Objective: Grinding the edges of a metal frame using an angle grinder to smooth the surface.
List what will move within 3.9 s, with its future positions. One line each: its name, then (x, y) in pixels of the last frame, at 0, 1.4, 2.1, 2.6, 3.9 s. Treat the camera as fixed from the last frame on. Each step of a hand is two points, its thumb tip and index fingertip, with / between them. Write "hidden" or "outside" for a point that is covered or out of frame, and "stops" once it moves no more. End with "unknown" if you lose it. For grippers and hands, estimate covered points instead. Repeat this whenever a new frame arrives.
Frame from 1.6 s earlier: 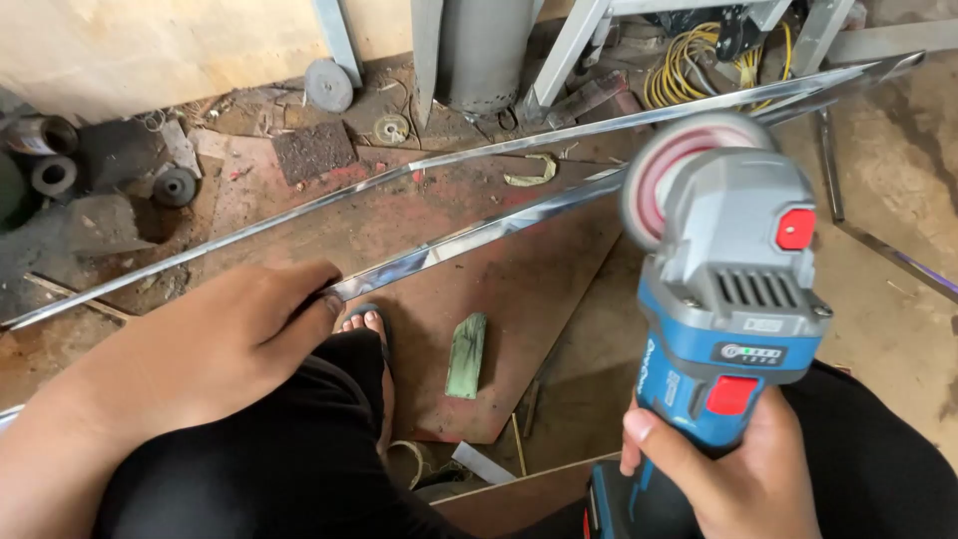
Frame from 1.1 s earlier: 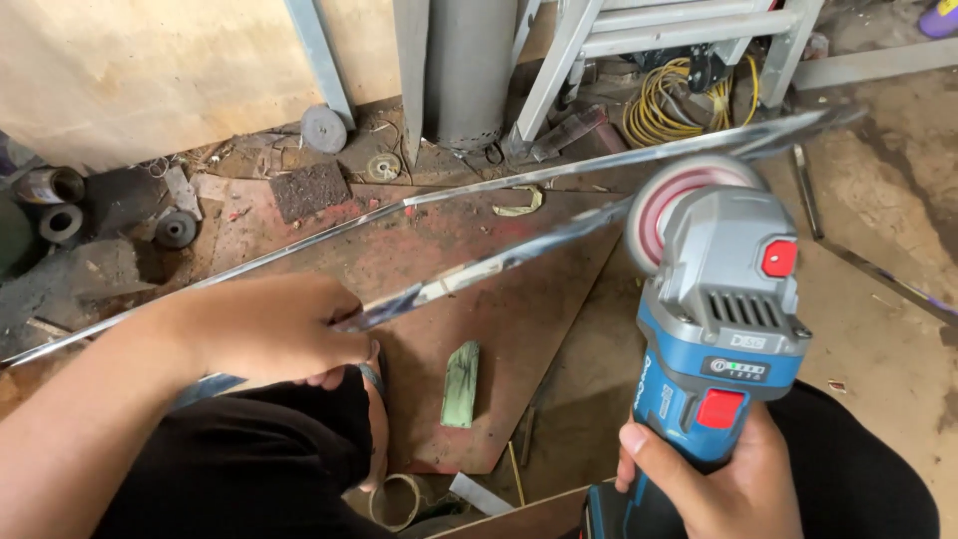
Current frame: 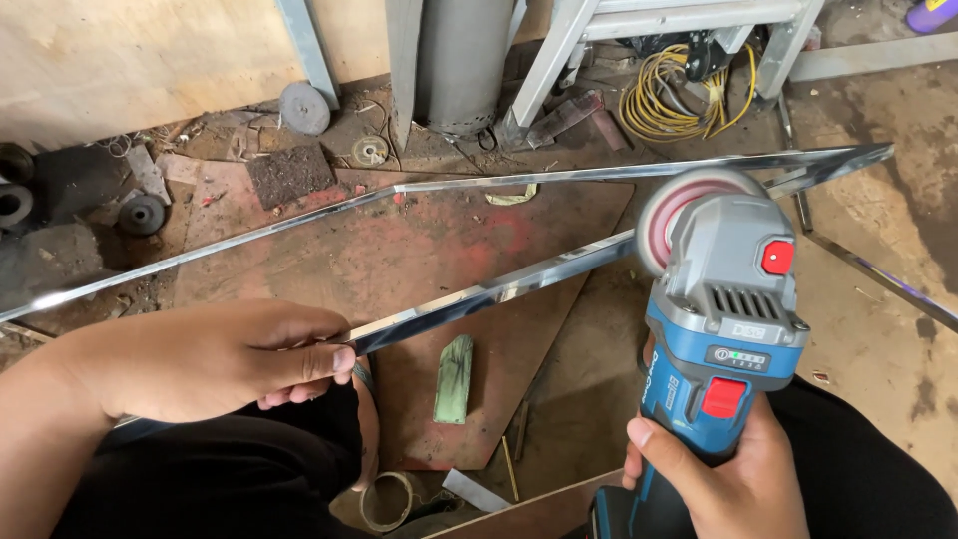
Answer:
blue and grey angle grinder: (718, 337) (585, 390) (710, 356) (669, 366) (509, 411)
shiny diamond-shaped metal frame: (457, 304) (446, 307) (443, 305) (445, 302) (400, 314)
left hand: (354, 360)/(322, 404) (364, 358)/(312, 403) (360, 357)/(330, 398) (360, 358)/(317, 393) (358, 379)/(327, 383)
right hand: (637, 421)/(648, 364) (544, 495)/(579, 397) (623, 437)/(624, 422) (593, 454)/(612, 466) (497, 518)/(530, 396)

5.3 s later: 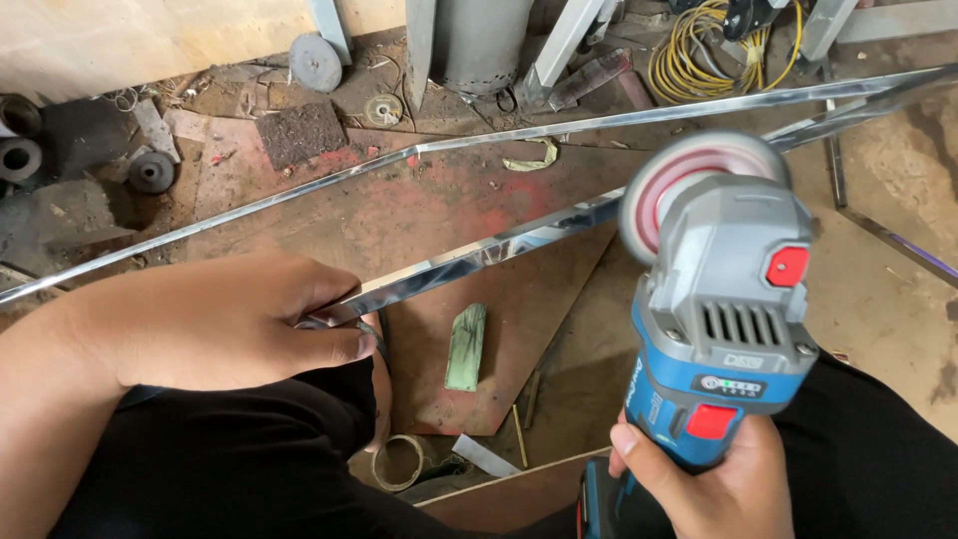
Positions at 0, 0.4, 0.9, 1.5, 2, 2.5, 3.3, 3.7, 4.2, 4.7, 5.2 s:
blue and grey angle grinder: (718, 344) (677, 339) (633, 360) (573, 377) (713, 332) (651, 352) (571, 369) (615, 359) (709, 348) (721, 343) (697, 334)
shiny diamond-shaped metal frame: (457, 262) (452, 272) (448, 275) (447, 278) (447, 277) (449, 275) (430, 277) (427, 279) (438, 262) (453, 257) (450, 271)
left hand: (366, 344)/(322, 366) (358, 368)/(320, 381) (356, 374)/(325, 382) (358, 366)/(325, 380) (356, 366)/(317, 378) (355, 371)/(317, 377) (350, 366)/(333, 362) (359, 342)/(328, 356) (402, 310)/(358, 323) (402, 313)/(354, 329) (395, 322)/(353, 329)
right hand: (620, 424)/(626, 456) (598, 428)/(613, 459) (571, 455)/(603, 379) (539, 482)/(571, 395) (622, 418)/(635, 444) (578, 446)/(609, 393) (532, 473)/(573, 378) (559, 469)/(591, 392) (605, 440)/(613, 457) (623, 426)/(625, 448) (611, 419)/(622, 437)

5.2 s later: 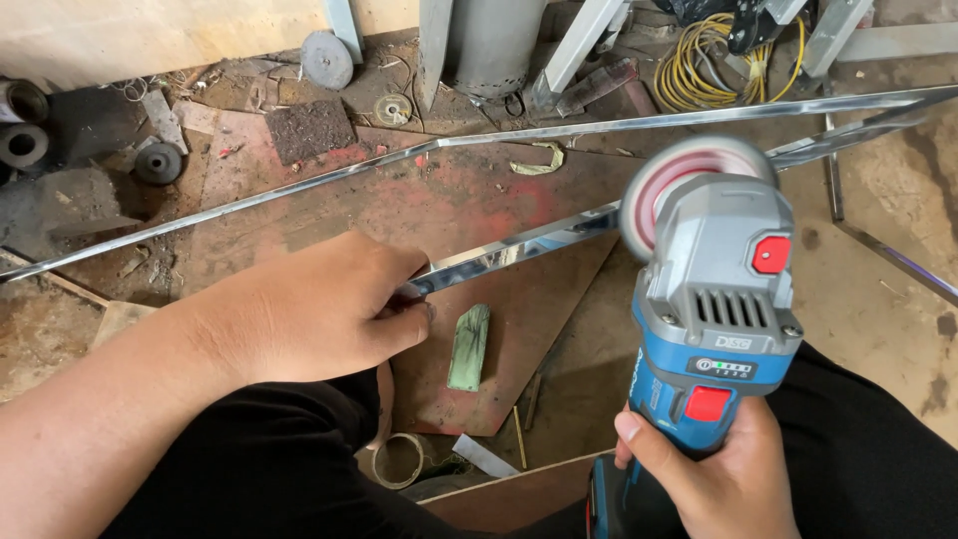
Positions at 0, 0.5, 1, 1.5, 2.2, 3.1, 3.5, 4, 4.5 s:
blue and grey angle grinder: (711, 332) (665, 346) (623, 360) (587, 366) (728, 335) (680, 335) (643, 348) (589, 363) (715, 347)
right hand: (625, 412)/(635, 431) (593, 436)/(612, 442) (570, 450)/(603, 365) (550, 464)/(586, 371) (632, 404)/(639, 436) (601, 420)/(620, 432) (577, 439)/(599, 394) (550, 462)/(588, 361) (623, 425)/(634, 444)

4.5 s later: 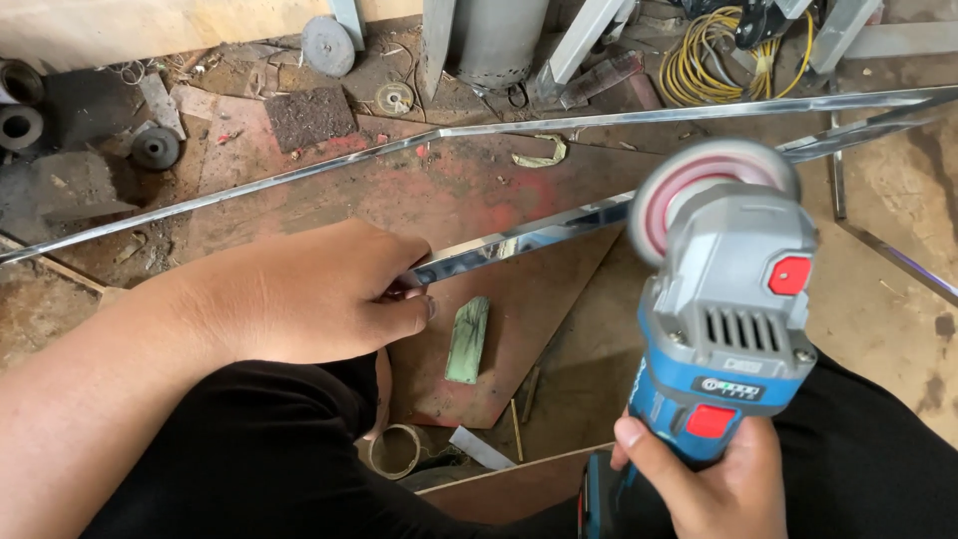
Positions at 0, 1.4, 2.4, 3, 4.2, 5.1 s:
blue and grey angle grinder: (721, 344) (669, 345) (586, 366) (740, 349) (706, 344) (616, 359)
left hand: (423, 305)/(385, 321) (410, 310)/(376, 323) (415, 308)/(379, 318) (418, 323)/(366, 333) (417, 331)/(372, 331) (416, 341)/(370, 337)
right hand: (626, 421)/(637, 440) (593, 428)/(614, 437) (550, 462)/(586, 368) (643, 420)/(637, 451) (621, 416)/(634, 442) (563, 449)/(598, 355)

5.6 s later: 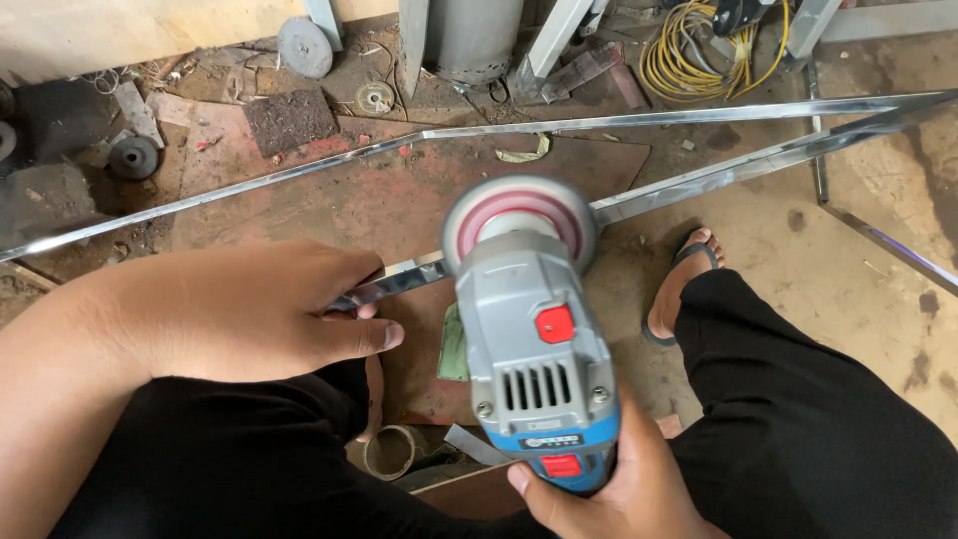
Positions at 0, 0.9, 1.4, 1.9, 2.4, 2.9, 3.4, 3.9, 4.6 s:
blue and grey angle grinder: (534, 371) (798, 307) (790, 297) (780, 299) (761, 309) (755, 326) (812, 304) (785, 302) (766, 311)
shiny diamond-shaped metal frame: (424, 271) (476, 254) stops
left hand: (395, 335)/(345, 336) (377, 336)/(330, 343) (380, 332)/(318, 348) (378, 339)/(327, 350) (378, 337)/(323, 349) (376, 338)/(319, 349) (376, 335)/(330, 348) stops
right hand: (514, 466)/(552, 350) (693, 371)/(714, 370) (688, 360)/(711, 353) (679, 368)/(699, 371) (660, 376)/(669, 400) (648, 394)/(651, 429) (698, 366)/(726, 357) (682, 370)/(701, 375) (670, 379)/(683, 390)

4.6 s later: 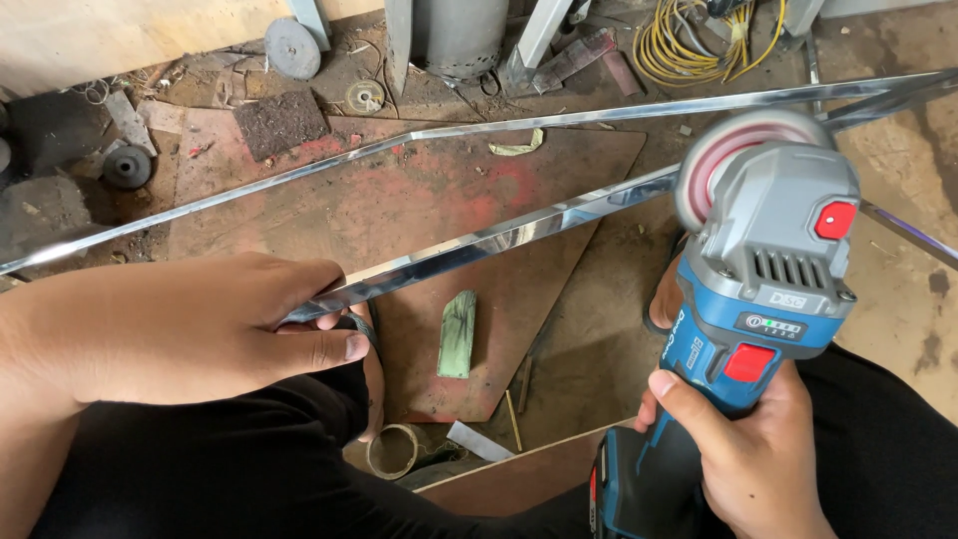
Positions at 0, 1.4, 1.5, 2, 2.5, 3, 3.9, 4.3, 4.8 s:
blue and grey angle grinder: (756, 299) (712, 319) (706, 323) (677, 336) (657, 340) (618, 348) (534, 363) (508, 370) (482, 378)
shiny diamond-shaped metal frame: (457, 252) (454, 253) (454, 253) (455, 251) (451, 253) (444, 256) (411, 267) (394, 273) (368, 281)
left hand: (361, 341)/(312, 351) (360, 342)/(306, 349) (359, 342)/(311, 348) (359, 343)/(318, 348) (359, 342)/(306, 349) (363, 339)/(309, 350) (358, 355)/(313, 347) (353, 360)/(306, 344) (349, 359)/(308, 345)
right hand: (659, 373)/(673, 383) (621, 395)/(630, 438) (618, 396)/(628, 435) (600, 412)/(612, 439) (583, 423)/(611, 428) (564, 436)/(581, 368) (511, 461)/(537, 374) (498, 467)/(527, 349) (482, 473)/(499, 373)

